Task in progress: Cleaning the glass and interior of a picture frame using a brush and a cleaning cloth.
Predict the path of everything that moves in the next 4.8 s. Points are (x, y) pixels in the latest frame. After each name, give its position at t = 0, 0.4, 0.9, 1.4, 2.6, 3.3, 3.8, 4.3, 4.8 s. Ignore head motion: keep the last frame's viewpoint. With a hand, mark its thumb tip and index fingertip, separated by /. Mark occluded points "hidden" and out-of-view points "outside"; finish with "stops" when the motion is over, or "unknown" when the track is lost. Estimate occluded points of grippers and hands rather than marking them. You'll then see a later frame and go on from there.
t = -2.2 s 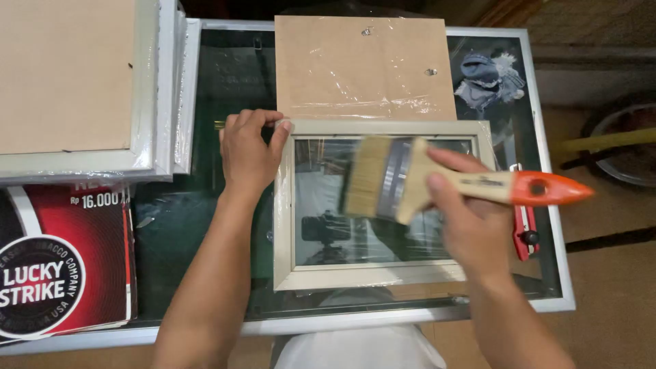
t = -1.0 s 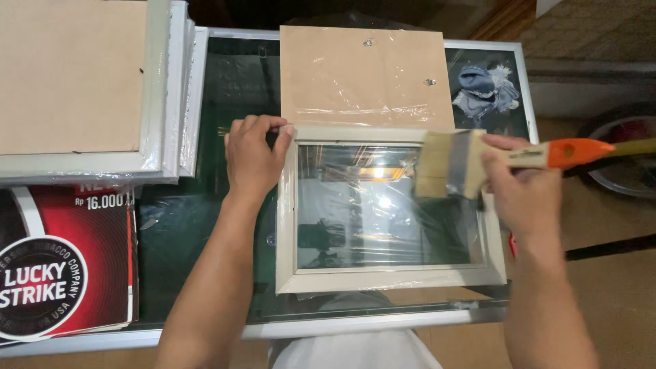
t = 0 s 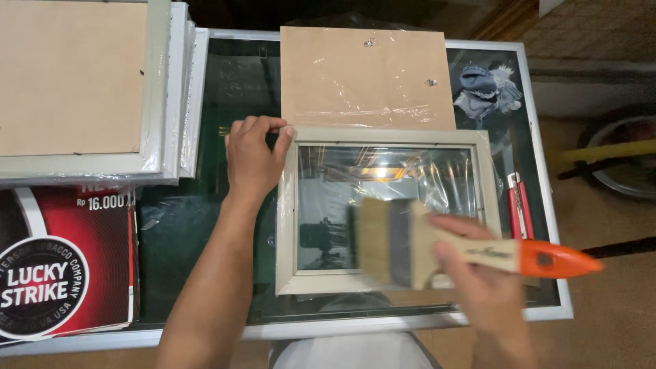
wide paintbrush with orange-tipped wooden handle: (461, 251) (530, 243) (465, 214) (419, 160) (302, 273) (353, 258) (356, 296) (389, 199) (438, 178)
right hand: (440, 249)/(435, 220) (513, 242)/(506, 218) (459, 235)/(453, 199) (415, 174)/(408, 150) (280, 262)/(274, 240) (355, 272)/(330, 247) (380, 324)/(335, 295) (388, 216)/(368, 195) (431, 195)/(423, 168)

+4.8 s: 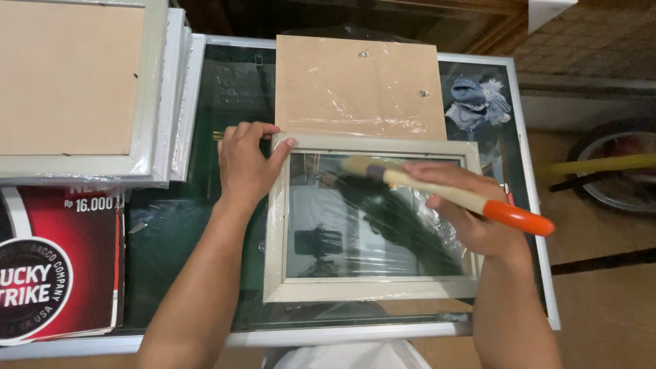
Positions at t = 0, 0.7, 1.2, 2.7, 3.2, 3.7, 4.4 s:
wide paintbrush with orange-tipped wooden handle: (430, 187) (448, 209) (448, 258) (406, 214) (380, 117) (465, 188) (415, 204)
left hand: (288, 144)/(275, 134) (289, 143)/(276, 134) (291, 143)/(277, 133) (394, 254)/(390, 230) (366, 143)/(367, 109) (462, 204)/(463, 189) (421, 218)/(413, 206)
right hand: (423, 204)/(416, 177) (436, 228)/(425, 204) (451, 274)/(424, 265) (402, 233)/(397, 214) (471, 153)/(465, 140) (498, 166)/(479, 154) (475, 154)/(472, 147)

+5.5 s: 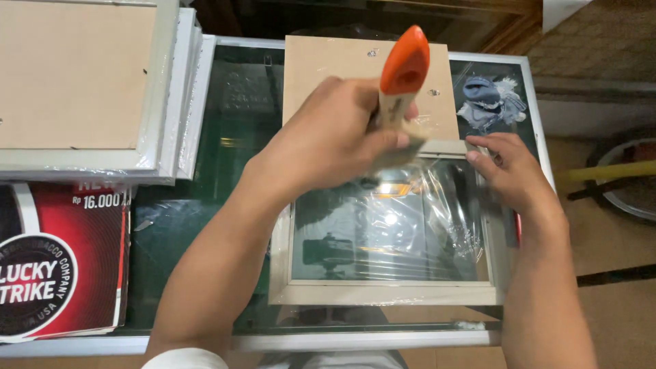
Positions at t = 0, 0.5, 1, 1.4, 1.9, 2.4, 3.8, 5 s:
wide paintbrush with orange-tipped wooden handle: (394, 121) (380, 135) (325, 209) (316, 117) (370, 141) (418, 236) (474, 231) (263, 145)
left hand: (397, 144)/(406, 116) (383, 141)/(394, 113) (327, 219)/(329, 211) (334, 128)/(336, 112) (383, 152)/(376, 142) (414, 256)/(402, 250) (484, 245)/(486, 240) (282, 152)/(284, 148)
right hand: (472, 157)/(469, 142) (472, 157)/(470, 142) (471, 157)/(468, 143) (471, 156)/(470, 142) (468, 156)/(466, 140) (467, 157)/(466, 141) (523, 126)/(481, 134) (499, 129)/(485, 126)

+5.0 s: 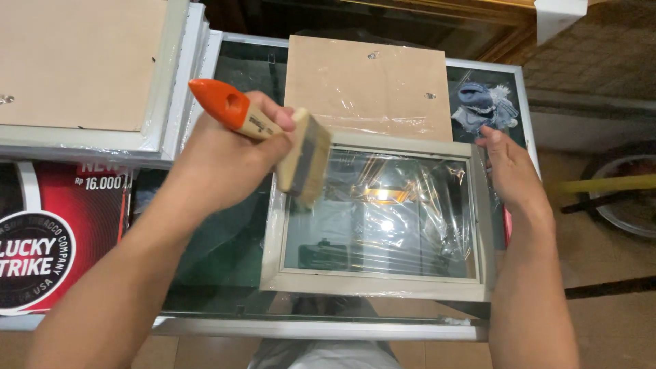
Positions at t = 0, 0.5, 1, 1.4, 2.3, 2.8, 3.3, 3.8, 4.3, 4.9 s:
wide paintbrush with orange-tipped wooden handle: (266, 133) (430, 195) (224, 153) (433, 222) (320, 134) (327, 181) (352, 182) (371, 255) (400, 175) (425, 207)
left hand: (285, 141)/(287, 137) (440, 199)/(448, 189) (238, 157)/(245, 149) (435, 225)/(444, 218) (335, 137)/(332, 133) (327, 200)/(339, 191) (359, 200)/(382, 182) (367, 266)/(388, 259) (401, 195)/(415, 193) (436, 223)/(446, 216)
right hand: (495, 133)/(482, 131) (507, 128)/(486, 130) (489, 137)/(480, 132) (489, 135)/(481, 130) (472, 147)/(472, 135) (467, 149)/(467, 142) stops

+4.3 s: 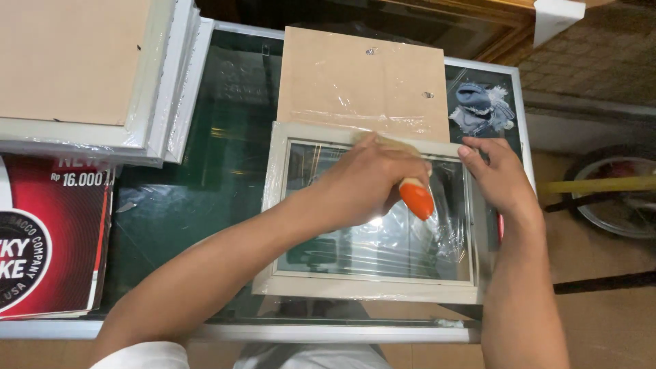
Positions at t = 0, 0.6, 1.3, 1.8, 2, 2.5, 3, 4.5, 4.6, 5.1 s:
wide paintbrush with orange-tipped wooden handle: (400, 174) (427, 209) (485, 272) (484, 227) (516, 306) (427, 219) (276, 186) (438, 141) (456, 138) (291, 114)
left hand: (400, 195)/(416, 193) (438, 225)/(449, 218) (485, 297)/(505, 276) (485, 228)/(502, 231) (517, 326)/(527, 310) (432, 229)/(434, 220) (277, 200)/(286, 196) (443, 141)/(451, 132) (466, 139)/(469, 136) (294, 112)/(301, 104)
right hand: (464, 151)/(465, 143) (463, 153)/(463, 144) (474, 146)/(465, 144) (538, 129)/(491, 125) (528, 128)/(487, 126) (524, 127)/(485, 130) (509, 129)/(481, 131) (511, 130)/(480, 133) (521, 128)/(484, 132) (510, 131)/(478, 133)

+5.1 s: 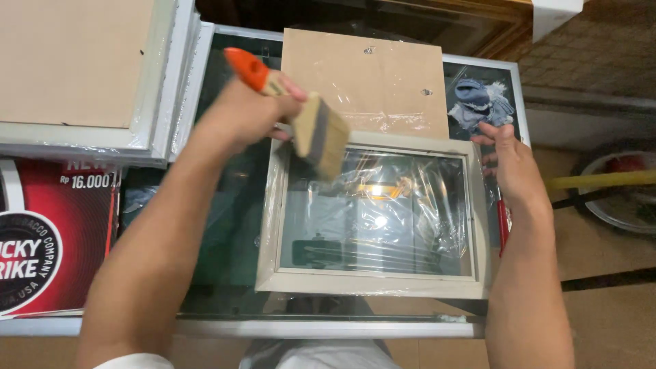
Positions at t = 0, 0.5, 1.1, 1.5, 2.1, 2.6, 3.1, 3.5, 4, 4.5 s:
wide paintbrush with orange-tipped wooden handle: (292, 111) (359, 156) (504, 138) (448, 160) (511, 182) (344, 307) (318, 266) (435, 254) (482, 252) (344, 180)
left hand: (295, 109)/(301, 101) (373, 157)/(369, 137) (284, 101)/(278, 109) (291, 98)/(277, 116) (283, 106)/(269, 124) (285, 98)/(274, 121) (281, 89)/(270, 114) (282, 87)/(272, 117) (271, 88)/(267, 92) (247, 100)/(225, 52)
right hand: (510, 125)/(480, 127) (464, 166)/(466, 121) (483, 150)/(490, 129) (444, 173)/(444, 150) (472, 177)/(487, 151) (343, 320)/(322, 306) (319, 274)/(297, 248) (402, 260)/(405, 219) (463, 247)/(463, 229) (323, 180)/(324, 159)

